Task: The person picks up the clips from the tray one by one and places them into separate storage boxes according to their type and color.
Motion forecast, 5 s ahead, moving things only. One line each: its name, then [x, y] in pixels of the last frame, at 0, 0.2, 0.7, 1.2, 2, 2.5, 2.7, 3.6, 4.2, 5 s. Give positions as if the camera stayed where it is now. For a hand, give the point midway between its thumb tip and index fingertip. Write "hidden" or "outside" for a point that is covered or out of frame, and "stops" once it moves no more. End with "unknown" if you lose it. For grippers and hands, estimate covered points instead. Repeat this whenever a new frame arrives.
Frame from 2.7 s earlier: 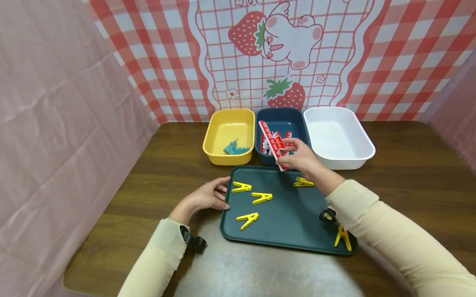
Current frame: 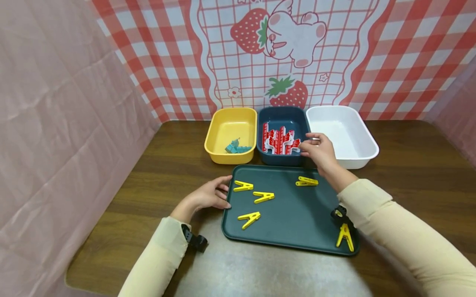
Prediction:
yellow clothespin: [307, 181] [307, 181] [307, 181] [307, 181] [307, 189] [306, 190] [304, 189] [308, 176] [315, 169] [334, 155]
right hand: [308, 140] [307, 143] [311, 151] [311, 157] [312, 181] [311, 188] [311, 188] [314, 175] [322, 169] [342, 156]

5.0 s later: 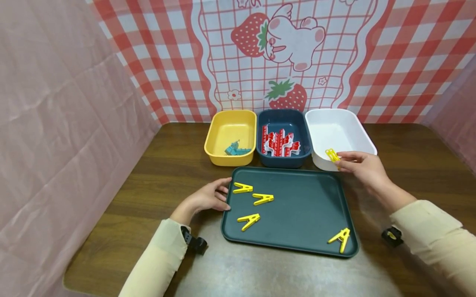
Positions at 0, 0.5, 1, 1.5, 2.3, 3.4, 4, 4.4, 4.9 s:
yellow clothespin: [333, 157] [337, 149] [336, 144] [337, 138] [339, 144] stops
right hand: [340, 158] [344, 151] [343, 145] [343, 139] [345, 130] [339, 138] [324, 144] [311, 147] [291, 155]

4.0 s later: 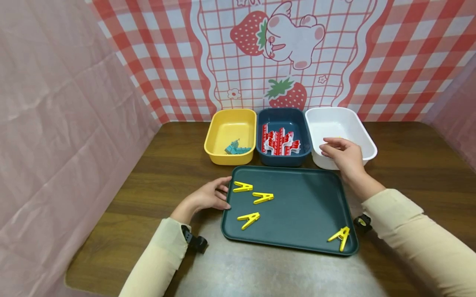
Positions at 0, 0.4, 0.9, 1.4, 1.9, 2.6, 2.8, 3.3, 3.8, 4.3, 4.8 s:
yellow clothespin: [263, 197] [263, 197] [263, 197] [263, 197] [263, 197] [264, 197] [264, 197] [262, 197] [269, 184] [281, 173] [293, 165]
right hand: [324, 143] [311, 146] [290, 154] [276, 164] [266, 183] [266, 200] [267, 201] [267, 199] [271, 182] [282, 170] [295, 162]

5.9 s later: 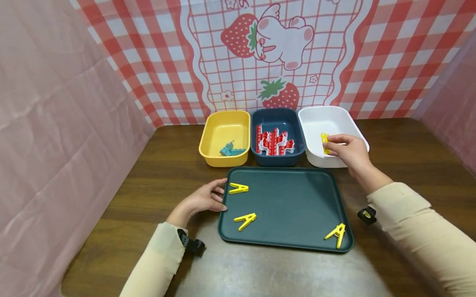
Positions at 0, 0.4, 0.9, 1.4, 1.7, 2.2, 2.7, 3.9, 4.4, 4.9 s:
yellow clothespin: [326, 144] [334, 142] [318, 150] stops
right hand: [329, 141] [338, 139] [343, 134] [338, 136] [329, 138] [309, 143] [293, 149] [246, 170] [242, 185] [244, 187]

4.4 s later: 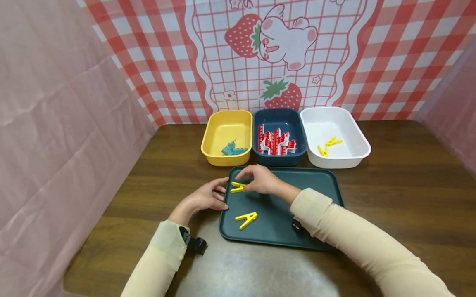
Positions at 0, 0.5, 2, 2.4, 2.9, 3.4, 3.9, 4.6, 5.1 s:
yellow clothespin: [239, 187] [240, 187] [245, 184] [254, 177] [262, 173] [278, 165] [296, 162] [323, 155] [338, 149]
right hand: [244, 185] [246, 187] [248, 182] [257, 175] [265, 171] [282, 162] [299, 158] [326, 151] [341, 145]

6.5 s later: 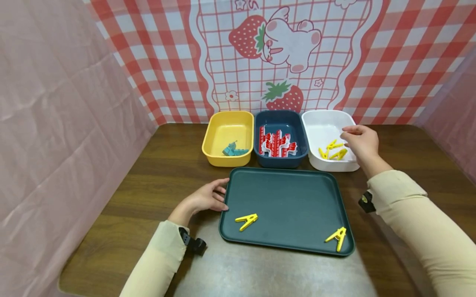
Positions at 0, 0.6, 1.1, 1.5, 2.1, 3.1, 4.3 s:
right hand: [345, 131] [335, 134] [319, 141] [301, 147] [279, 163] [250, 217] [252, 220]

